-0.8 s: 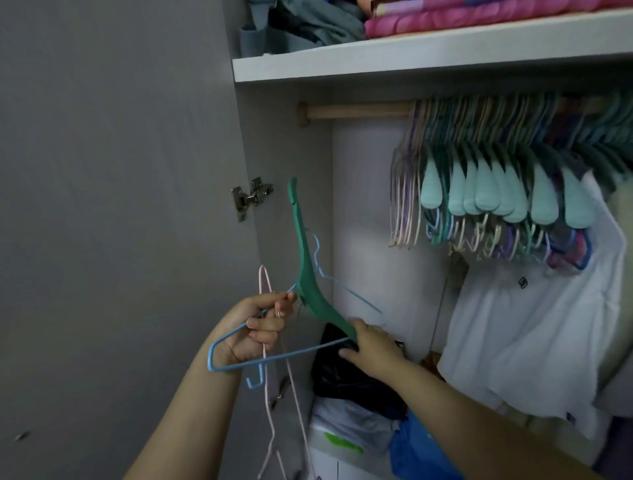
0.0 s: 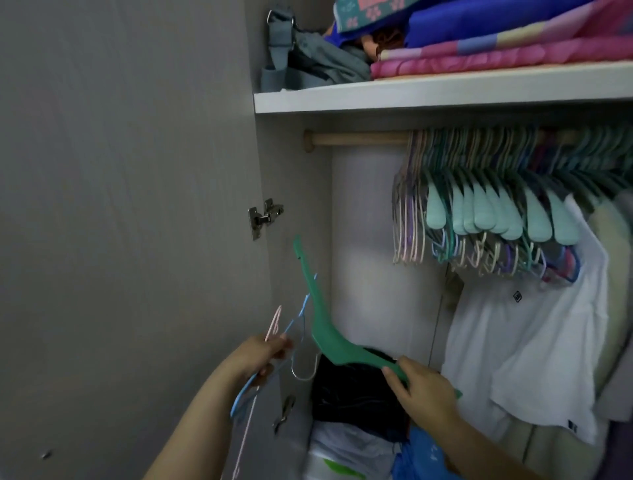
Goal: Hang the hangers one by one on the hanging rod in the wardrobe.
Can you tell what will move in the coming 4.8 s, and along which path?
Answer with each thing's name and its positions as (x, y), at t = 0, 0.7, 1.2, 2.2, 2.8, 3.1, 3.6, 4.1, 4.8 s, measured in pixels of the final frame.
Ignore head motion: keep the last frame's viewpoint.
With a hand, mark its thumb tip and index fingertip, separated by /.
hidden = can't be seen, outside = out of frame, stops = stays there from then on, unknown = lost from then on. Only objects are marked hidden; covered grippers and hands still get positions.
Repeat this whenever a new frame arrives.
green plastic hanger: (331, 338) (359, 247) (371, 172) (386, 199) stops
light blue thin hanger: (280, 341) (286, 311) (287, 291) (354, 365) (353, 334) (339, 264) (353, 192) (398, 192) (399, 213)
pale pink thin hanger: (257, 386) (274, 363) (271, 347) (259, 396) (288, 425) (289, 391) (301, 290) (294, 298) (321, 339)
left hand: (282, 333)/(291, 344) (287, 310)/(296, 306) (280, 288)/(297, 288) (271, 335)/(292, 352) (276, 363)/(274, 379) (272, 351)/(270, 367) (260, 304)/(261, 314) (236, 313)/(228, 332) (292, 366)/(298, 377)
right hand: (385, 368)/(399, 377) (358, 272)/(348, 274) (378, 205)/(371, 199) (403, 341)/(417, 356) (366, 331)/(361, 313) (341, 257)/(343, 239) (347, 195)/(351, 190) (384, 231)/(394, 202) (331, 355)/(323, 351)

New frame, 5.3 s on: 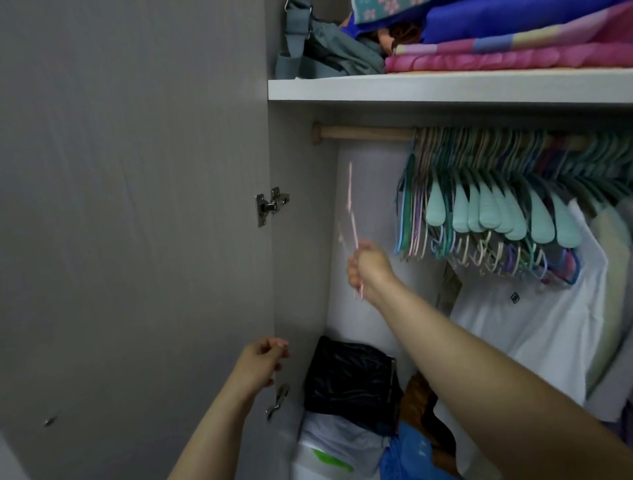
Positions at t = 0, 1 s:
pale pink thin hanger: (354, 238) (409, 206)
left hand: (283, 342)/(291, 343) (281, 330)/(291, 331)
right hand: (360, 263)/(352, 247) (408, 203)/(402, 204)

